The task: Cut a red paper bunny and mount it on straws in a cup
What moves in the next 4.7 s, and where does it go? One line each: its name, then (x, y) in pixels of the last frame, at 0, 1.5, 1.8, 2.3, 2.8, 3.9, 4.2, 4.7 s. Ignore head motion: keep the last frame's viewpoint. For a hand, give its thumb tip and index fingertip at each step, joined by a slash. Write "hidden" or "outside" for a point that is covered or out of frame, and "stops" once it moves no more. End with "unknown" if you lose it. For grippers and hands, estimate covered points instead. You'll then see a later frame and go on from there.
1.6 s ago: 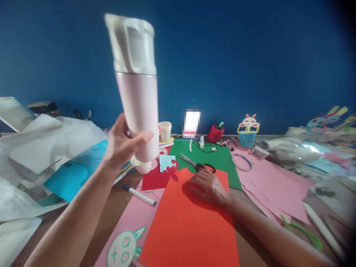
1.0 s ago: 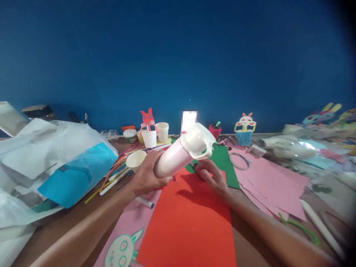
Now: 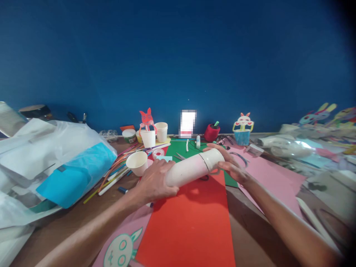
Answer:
pale pink thermos flask: (182, 173) (181, 172) (180, 171) (180, 169) (181, 167) (176, 174) (172, 176) (162, 179)
white thermos lid cup with handle: (213, 159) (213, 158) (213, 156) (217, 152) (222, 144) (193, 187) (192, 188) (198, 183)
left hand: (177, 188)/(179, 165) (176, 188)/(178, 165) (176, 188)/(178, 166) (173, 185)/(176, 162) (171, 185)/(174, 161) (163, 194)/(171, 166) (155, 196)/(165, 168) (146, 197)/(160, 170)
right hand: (220, 160)/(209, 148) (221, 162)/(213, 147) (219, 162)/(217, 152) (225, 156)/(222, 148) (232, 143)/(230, 138) (204, 174)/(197, 171) (203, 176)/(200, 175) (208, 175)/(205, 175)

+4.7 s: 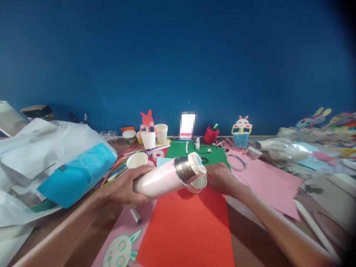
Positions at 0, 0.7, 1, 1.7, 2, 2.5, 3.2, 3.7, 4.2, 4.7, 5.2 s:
pale pink thermos flask: (162, 179) (168, 176) (174, 177) (172, 176) (172, 172) (171, 176) (167, 175) (168, 175) (168, 178) stops
left hand: (147, 197)/(161, 171) (156, 195)/(163, 169) (167, 196)/(165, 172) (165, 195)/(167, 171) (165, 191)/(162, 167) (163, 195)/(159, 170) (157, 192)/(157, 166) (160, 192)/(159, 165) (160, 194)/(160, 172) stops
right hand: (207, 176)/(204, 177) (209, 163)/(196, 156) (194, 172)/(196, 160) (195, 179)/(195, 151) (197, 170)/(200, 154) (200, 169)/(199, 158) (201, 169)/(199, 160) (201, 170)/(197, 160) (202, 174)/(195, 165) (203, 171)/(197, 173) (202, 171)/(199, 172)

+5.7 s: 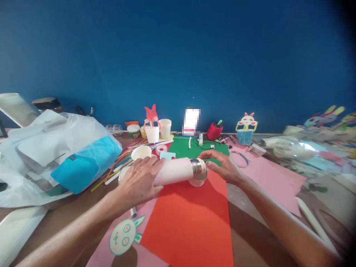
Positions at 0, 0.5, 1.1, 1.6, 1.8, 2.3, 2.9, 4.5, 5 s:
left hand: (160, 184)/(166, 162) (159, 183)/(166, 161) (161, 179)/(167, 160) (161, 177)/(169, 152) (161, 177)/(170, 156) (164, 177)/(171, 155) (165, 177)/(172, 156) stops
right hand: (206, 163)/(200, 158) (205, 169)/(199, 152) (206, 185)/(198, 157) (202, 183)/(197, 166) (203, 183)/(197, 166) (203, 183)/(197, 167) (206, 188)/(197, 161) (202, 185)/(195, 166) (202, 185)/(195, 165)

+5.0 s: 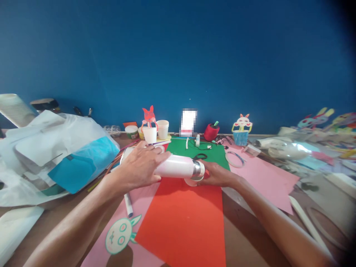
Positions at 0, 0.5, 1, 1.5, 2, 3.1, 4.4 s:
pale pink thermos flask: (169, 165) (169, 165) (169, 166) (168, 166) (167, 164) (174, 164) (173, 160)
white thermos lid cup with handle: (194, 180) (194, 180) (194, 180) (193, 180) (195, 176) (201, 169) (203, 163)
left hand: (162, 175)/(170, 157) (161, 175)/(170, 156) (161, 176)/(170, 156) (161, 176)/(168, 156) (158, 173)/(167, 154) (169, 177)/(172, 153) (169, 174)/(169, 151)
right hand: (198, 184)/(191, 165) (198, 184)/(192, 166) (198, 184)/(192, 166) (198, 184)/(192, 166) (199, 184)/(191, 164) (203, 175)/(200, 159) (203, 169)/(203, 155)

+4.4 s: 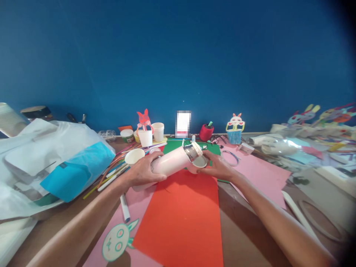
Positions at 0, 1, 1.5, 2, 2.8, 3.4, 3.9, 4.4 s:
pale pink thermos flask: (169, 162) (164, 155) (166, 155) (173, 166) (182, 171) (106, 119) (105, 125) (107, 127)
white thermos lid cup with handle: (198, 164) (212, 151) stops
left hand: (165, 176)/(165, 154) (164, 166)/(161, 148) (165, 170)/(164, 148) (171, 179)/(172, 157) (181, 186)/(181, 162) (119, 133)/(107, 123) (120, 134)/(102, 125) (120, 135)/(101, 128)
right hand: (199, 170)/(198, 155) (211, 157)/(212, 145) unknown

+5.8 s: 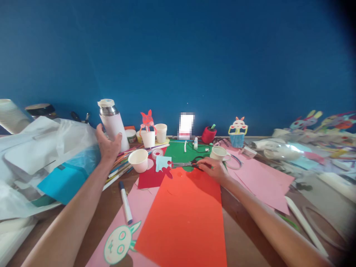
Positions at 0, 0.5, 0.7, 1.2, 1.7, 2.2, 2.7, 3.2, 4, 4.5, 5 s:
light blue paper scrap: (162, 162) (162, 162) (162, 162) (162, 162) (162, 162) (162, 162) (162, 162) (162, 162) (162, 162) (173, 160) (183, 185)
left hand: (122, 135)/(103, 123) (127, 131)/(128, 121) (162, 155)/(165, 157) (174, 186)/(172, 185) (174, 194)/(172, 192) (174, 197)/(175, 196) (173, 210)/(176, 207) (169, 185)/(172, 176) (166, 179)/(162, 170) (169, 178)/(167, 165) (179, 201)/(180, 187)
right hand: (200, 165)/(196, 164) (197, 168)/(193, 163) (197, 168)/(193, 163) (196, 171)/(194, 165) (197, 168)/(198, 166) (200, 165)/(202, 164) (200, 165)/(202, 163) (196, 166)/(194, 160) (194, 170)/(190, 165) (194, 172)/(189, 163) (188, 196)/(182, 183)

